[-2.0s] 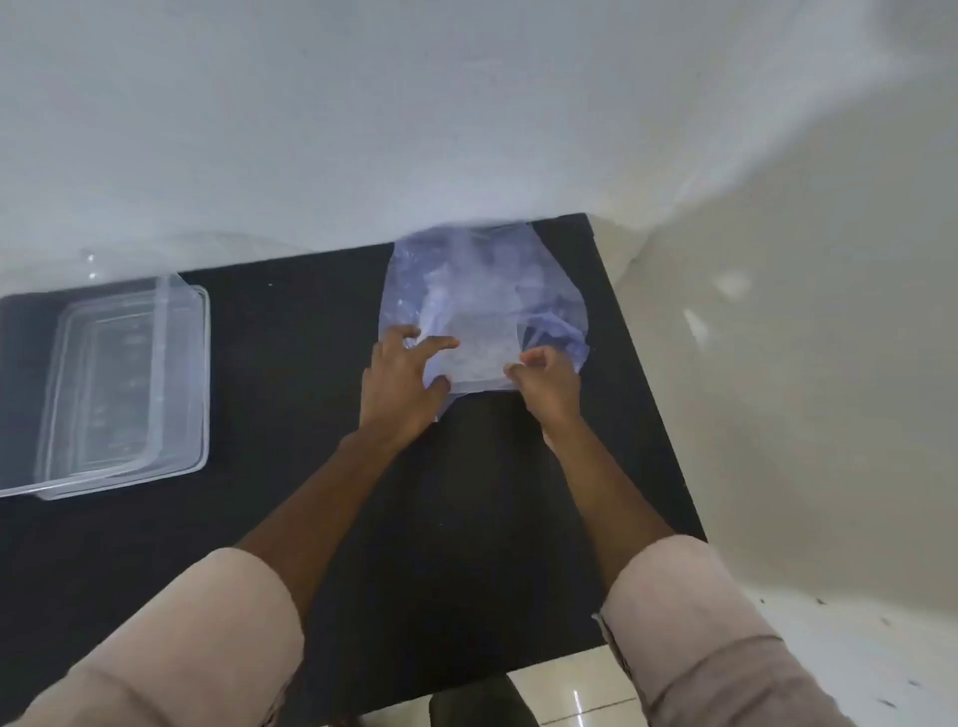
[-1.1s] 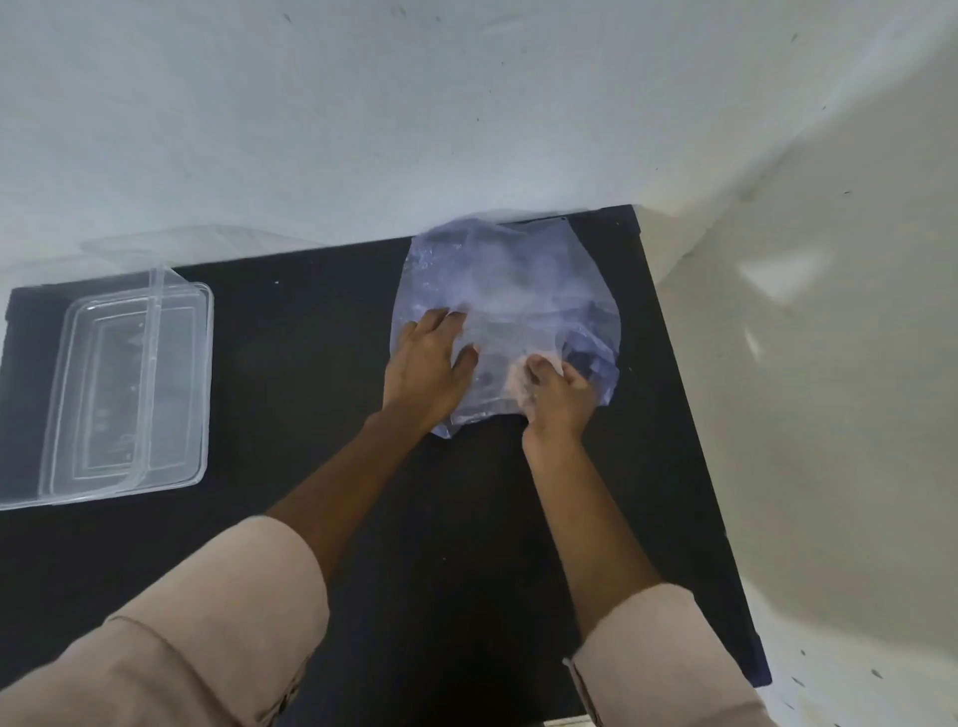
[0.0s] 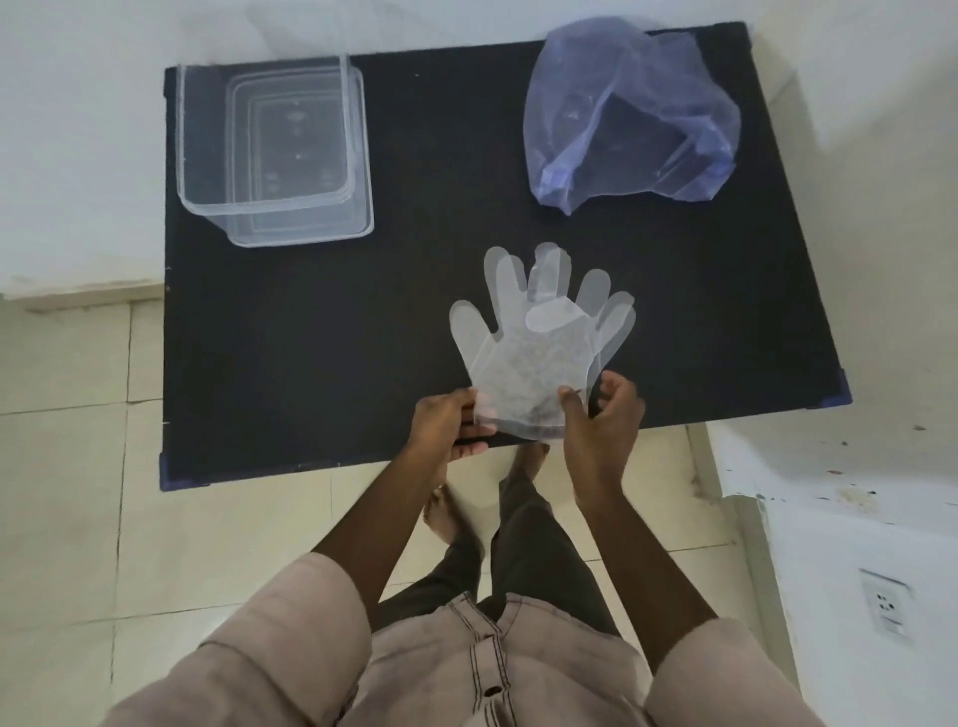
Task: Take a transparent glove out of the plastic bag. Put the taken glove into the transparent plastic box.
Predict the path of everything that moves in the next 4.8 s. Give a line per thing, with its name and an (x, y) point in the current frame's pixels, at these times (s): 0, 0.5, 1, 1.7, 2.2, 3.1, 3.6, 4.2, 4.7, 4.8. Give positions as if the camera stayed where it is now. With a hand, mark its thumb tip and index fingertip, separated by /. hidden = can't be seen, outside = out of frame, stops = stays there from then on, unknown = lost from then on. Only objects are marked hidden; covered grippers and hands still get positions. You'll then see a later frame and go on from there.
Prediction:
transparent plastic glove: (536, 352) (530, 346) (531, 337) (531, 333) (533, 331) (615, 267) (664, 194) (700, 159) (729, 125) (741, 122)
transparent plastic glove: (548, 352) (541, 348) (537, 340) (533, 352) (531, 366) (525, 378) (538, 366) (539, 372) (528, 394) (528, 394)
left hand: (470, 394)/(482, 402) (473, 420)/(474, 409) (480, 404)/(462, 365) (502, 421)/(491, 374) (515, 446)/(488, 385) (513, 456)/(481, 398) (515, 442)/(487, 382) (503, 419)/(486, 365) (516, 374)/(510, 354) (550, 304)/(542, 287)
right hand: (563, 382)/(590, 377) (501, 407)/(512, 395) (476, 396)/(487, 394) (525, 358)/(533, 359) (531, 351)/(538, 359) (654, 168)/(645, 184) (736, 40)/(718, 62) outside/(763, 1) outside outside/(737, 25)

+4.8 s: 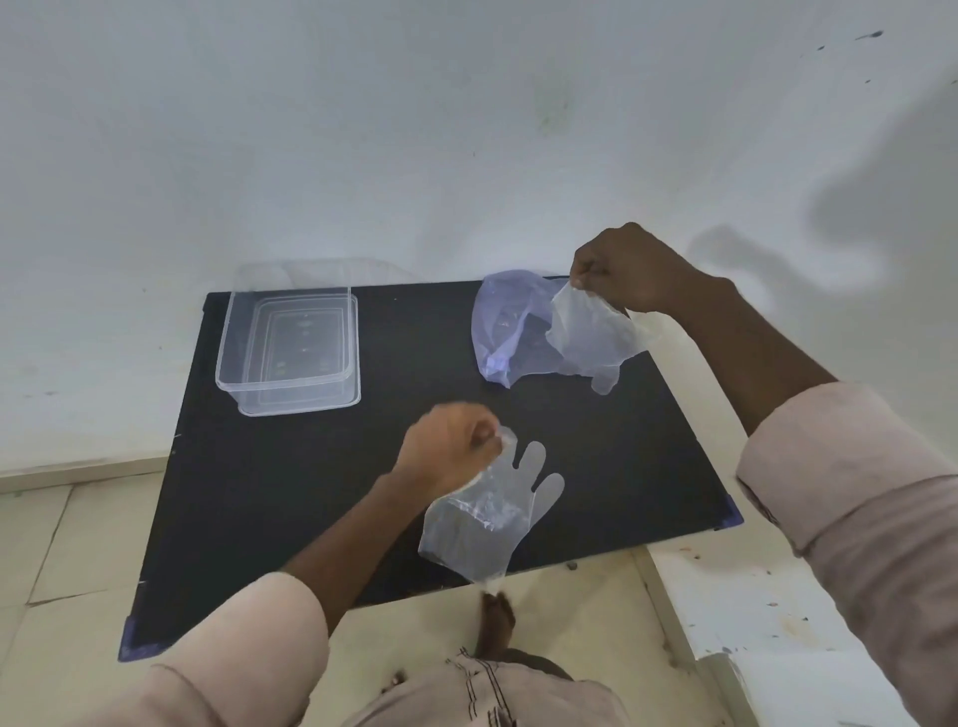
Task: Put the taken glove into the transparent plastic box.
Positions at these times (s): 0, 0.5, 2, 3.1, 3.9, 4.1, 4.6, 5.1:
transparent plastic glove: (594, 333) (587, 340) (571, 320) (580, 337) (509, 339) (483, 337) (366, 298) (316, 278)
left hand: (501, 439)/(495, 430) (575, 305)/(572, 299) (523, 300)/(505, 317) (527, 262)/(532, 268) (465, 250)/(472, 259) (428, 245)/(434, 257) (285, 222)/(292, 219) (251, 204)/(259, 204)
right hand: (586, 280)/(581, 291) (576, 286)/(581, 296) (603, 259)/(602, 262) (627, 260)/(630, 260) (564, 256)/(553, 267) (524, 251)/(516, 259) (369, 204)/(363, 211) (331, 194)/(321, 197)

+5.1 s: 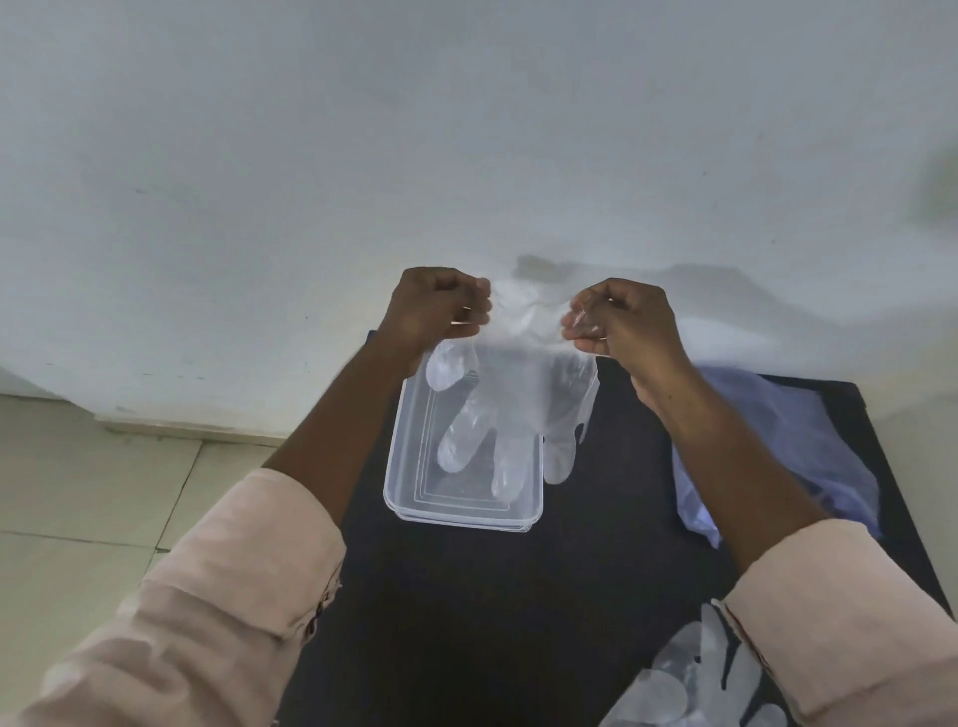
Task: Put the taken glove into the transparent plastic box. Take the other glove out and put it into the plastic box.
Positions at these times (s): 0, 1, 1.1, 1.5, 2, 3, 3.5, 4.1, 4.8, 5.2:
transparent plastic glove: (519, 382) (468, 330) (470, 367) (473, 407) (471, 437) (470, 452) stops
transparent plastic glove: (696, 687) (696, 687) (696, 687) (696, 687) (696, 687) (696, 687) (696, 687) (664, 705) (691, 722) (769, 718)
left hand: (476, 295)/(485, 297) (430, 364)/(429, 368) (431, 397)/(428, 401) (426, 447)/(424, 449) (431, 455)/(420, 462) (659, 500)/(667, 487) outside outside outside outside
right hand: (585, 301)/(572, 306) (519, 382)/(513, 385) (511, 415)/(507, 421) (501, 463)/(500, 465) (495, 495)/(501, 488) (692, 501)/(680, 488) outside outside outside outside

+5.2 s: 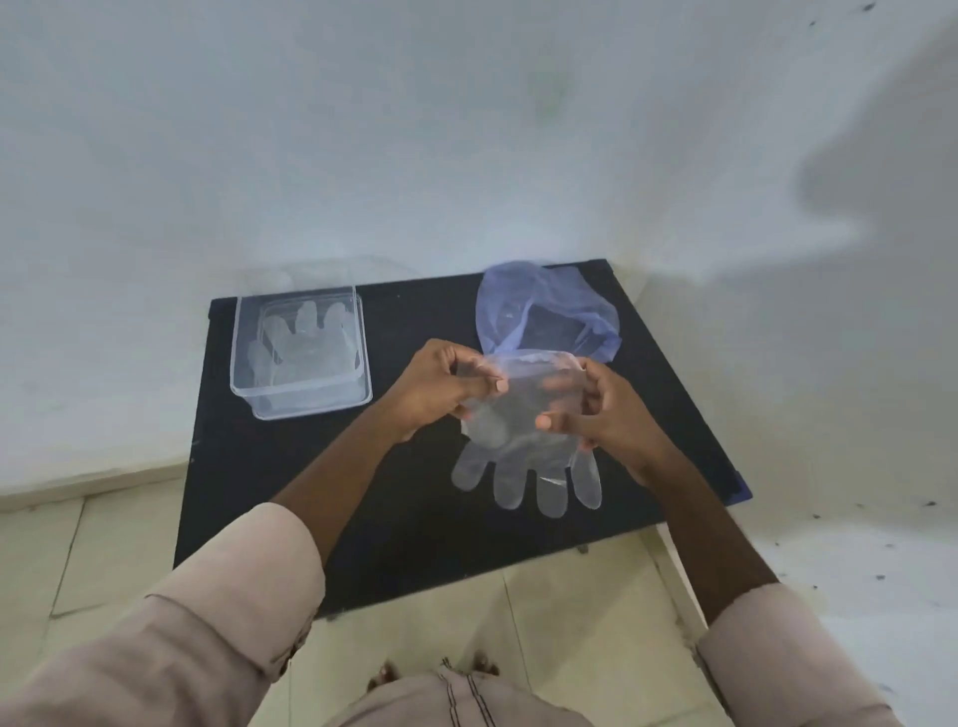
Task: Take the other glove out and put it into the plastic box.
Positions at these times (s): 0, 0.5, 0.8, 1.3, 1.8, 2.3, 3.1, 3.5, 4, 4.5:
transparent plastic glove: (527, 427) (527, 386) (517, 387) (529, 378) (549, 372) (453, 350) (295, 242) (285, 238) (306, 317) (312, 341)
left hand: (508, 381)/(504, 379) (492, 392)/(492, 373) (450, 415)/(454, 397) (510, 356)/(517, 346) (527, 326)/(529, 330) (412, 268)/(418, 276) (216, 165)/(227, 169) (229, 218)/(241, 223) (273, 332)/(278, 340) (280, 362)/(271, 364)
right hand: (538, 403)/(548, 362) (579, 322)/(564, 332) (581, 325)/(566, 336) (584, 316)/(566, 330) (614, 310)/(604, 320) (486, 268)/(477, 277) (296, 156)/(288, 160) (304, 208)/(303, 219) (330, 328)/(331, 335) (328, 356)/(335, 358)

